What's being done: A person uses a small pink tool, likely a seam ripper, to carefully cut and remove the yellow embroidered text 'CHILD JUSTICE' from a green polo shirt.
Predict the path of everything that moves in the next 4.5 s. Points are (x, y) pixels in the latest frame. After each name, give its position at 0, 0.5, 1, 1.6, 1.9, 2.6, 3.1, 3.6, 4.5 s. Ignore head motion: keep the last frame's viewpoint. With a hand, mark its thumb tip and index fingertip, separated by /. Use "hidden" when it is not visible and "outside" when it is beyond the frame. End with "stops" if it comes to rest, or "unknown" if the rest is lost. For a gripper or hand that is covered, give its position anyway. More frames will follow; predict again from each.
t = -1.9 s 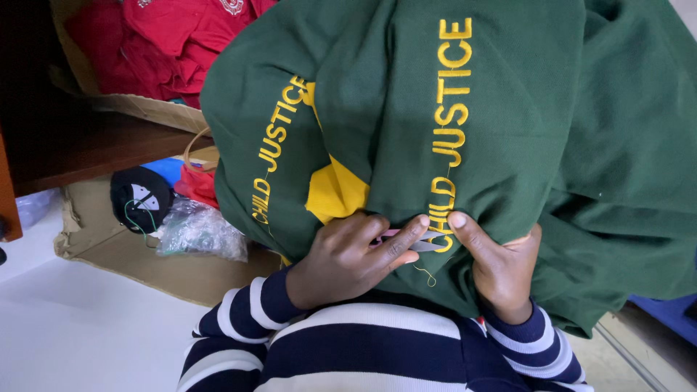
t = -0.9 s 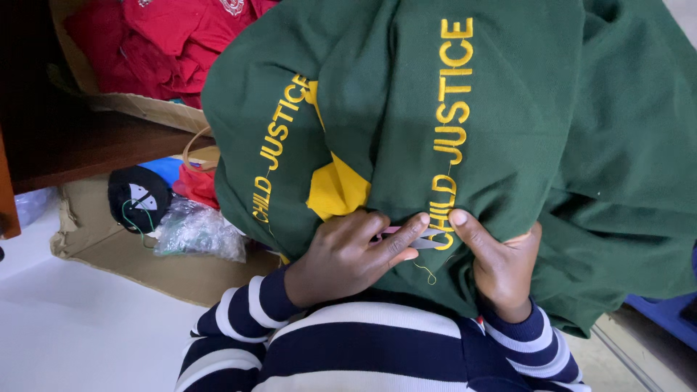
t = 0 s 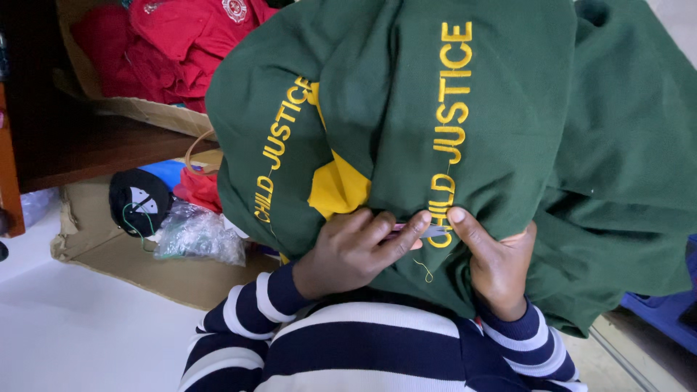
small pink thread snips: (419, 231) (427, 136) (438, 196) (415, 146) (401, 162) (408, 157) stops
green polo shirt with yellow lettering: (457, 152) (578, 138) (450, 84) (451, 98) (447, 101) (448, 105) stops
left hand: (423, 245)/(431, 224) (449, 208)/(430, 98) (426, 199)/(455, 179) (413, 171)/(429, 127) (411, 185)/(420, 147) (410, 179)/(423, 141) (416, 176)/(428, 147) (414, 177)/(424, 149) (414, 178)/(425, 140)
right hand: (452, 212)/(468, 192) (682, 120)/outside (516, 105)/(473, 105) (462, 127)/(469, 88) (451, 144)/(460, 103) (449, 155)/(460, 105) (445, 156)/(452, 112) (444, 159)/(450, 117) (440, 165)/(452, 118)

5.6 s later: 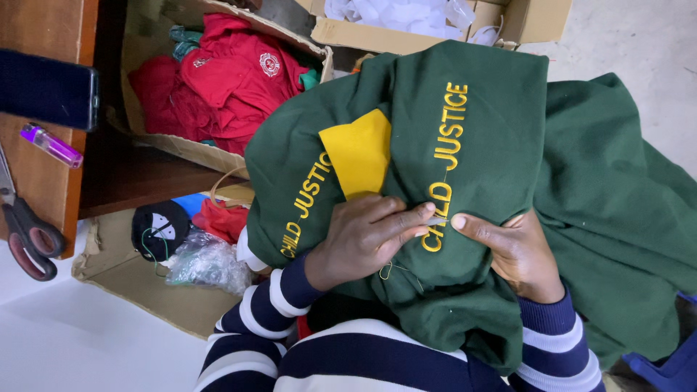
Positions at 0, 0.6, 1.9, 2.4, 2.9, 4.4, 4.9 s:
small pink thread snips: (429, 220) (428, 218) (425, 202) (424, 205) (426, 208) stops
green polo shirt with yellow lettering: (457, 181) (457, 182) (464, 179) (464, 181) (462, 181) (466, 191) (468, 191)
left hand: (425, 236)/(435, 215) (423, 231)/(433, 212) (424, 219)/(434, 193) (424, 221)/(435, 195) (419, 219)/(432, 201) (426, 227)/(437, 197) (432, 228)/(445, 197)
right hand: (447, 228)/(456, 192) (450, 228)/(460, 188) (452, 252)/(462, 206) (456, 252)/(461, 210) (454, 252)/(459, 212) (498, 238)/(486, 208) (465, 235)/(469, 203)

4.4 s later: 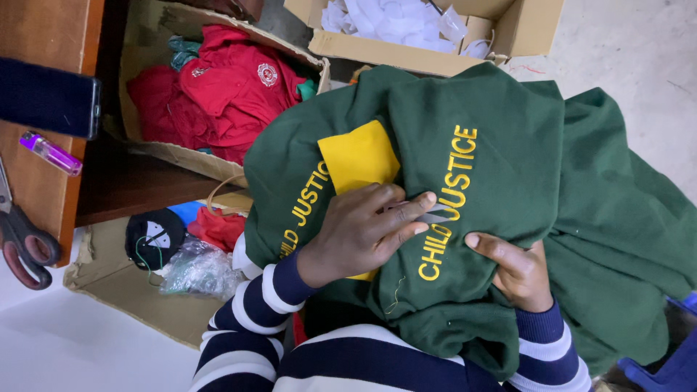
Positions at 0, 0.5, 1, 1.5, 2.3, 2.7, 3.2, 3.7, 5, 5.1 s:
right hand: (495, 245)/(482, 215) (463, 241)/(467, 210) (469, 242)/(473, 212) (469, 244)/(471, 222) (468, 243)/(473, 218) (464, 245)/(469, 215) (463, 243)/(469, 214) (462, 242)/(468, 212) (464, 263)/(466, 219) (464, 262)/(466, 226)

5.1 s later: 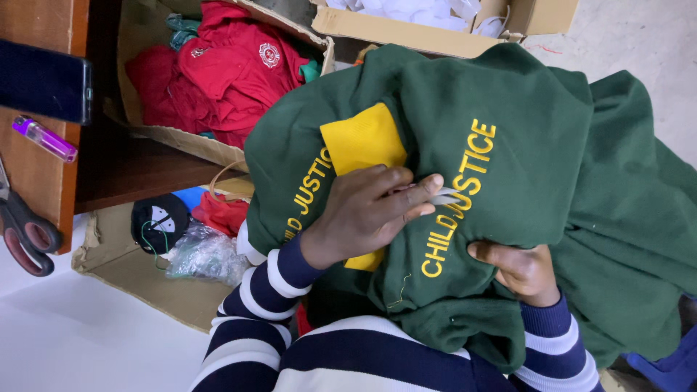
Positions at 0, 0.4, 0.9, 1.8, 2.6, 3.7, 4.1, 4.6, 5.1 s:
small pink thread snips: (432, 196) (428, 195) (428, 201) (453, 198) (450, 199) (451, 199) (451, 199) (453, 197) (458, 197)
green polo shirt with yellow lettering: (474, 192) (470, 192) (470, 193) (490, 196) stops
left hand: (429, 212)/(444, 189) (422, 206)/(434, 184) (421, 214)/(433, 190) (450, 222)/(464, 189) (443, 219)/(460, 188) (440, 214)/(459, 193) (440, 214)/(457, 193) (450, 217)/(466, 186) (454, 217)/(470, 187)
right hand: (471, 254)/(474, 217) (476, 256)/(476, 225) (480, 266)/(480, 232) (498, 236)/(500, 211) (490, 243)/(492, 208) (486, 242)/(475, 230) (479, 233)/(477, 220) (482, 240)/(489, 219) (482, 241)/(490, 217)

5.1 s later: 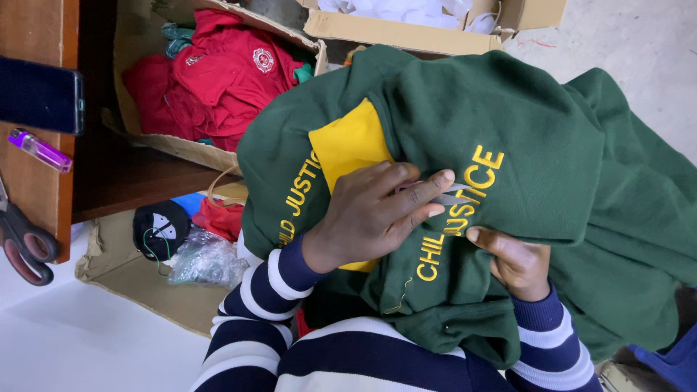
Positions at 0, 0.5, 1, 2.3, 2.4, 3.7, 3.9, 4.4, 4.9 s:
small pink thread snips: (442, 194) (445, 197) (448, 195) (449, 194) (448, 195) (461, 187) (464, 184) (461, 183) (453, 184)
left hand: (439, 214)/(453, 183) (441, 216)/(456, 190) (441, 209)/(456, 186) (440, 207)/(457, 188) (440, 210)/(457, 183) (458, 207)/(478, 176) (455, 198)/(473, 179) (450, 196)/(469, 178) (470, 228)/(460, 148)
right hand: (474, 237)/(481, 213) (470, 231)/(471, 217) (473, 235)/(472, 221) (464, 239)/(462, 222) (466, 242)/(463, 227) (471, 235)/(464, 221) (475, 244)/(465, 231) (473, 245)/(468, 235) (568, 208)/(542, 172)

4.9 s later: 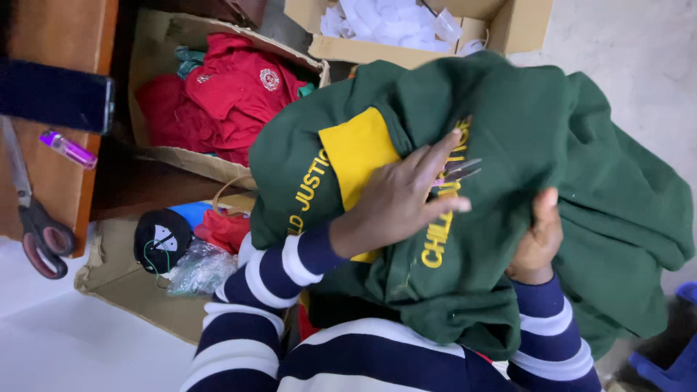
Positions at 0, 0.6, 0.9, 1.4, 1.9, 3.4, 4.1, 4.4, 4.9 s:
small pink thread snips: (452, 173) (152, 62) (189, 178) (183, 239) (379, 278) (418, 242) (424, 241) (422, 244) (438, 294)
green polo shirt with yellow lettering: (468, 196) (310, 51) (296, 105) (233, 203) (243, 199) stops
green polo shirt with yellow lettering: (296, 183) (296, 183) (296, 183) (348, 204) (426, 187) (437, 187) (438, 188) (435, 185) (429, 183)
left hand: (469, 213)/(457, 141) (153, 62)/(119, 54) (190, 188)/(177, 177) (180, 247)/(183, 246) (376, 269)/(393, 249) (423, 260)/(425, 224) (422, 257)/(425, 244) (423, 262)/(426, 243) (430, 304)/(445, 289)
right hand: (556, 198)/(531, 168) (440, 277)/(436, 215) (433, 228)/(435, 201) (471, 202)/(475, 204) (613, 101)/(638, 65) (463, 246)/(495, 225) (449, 244)/(447, 244) (479, 239)/(473, 241) (444, 239)/(461, 239)

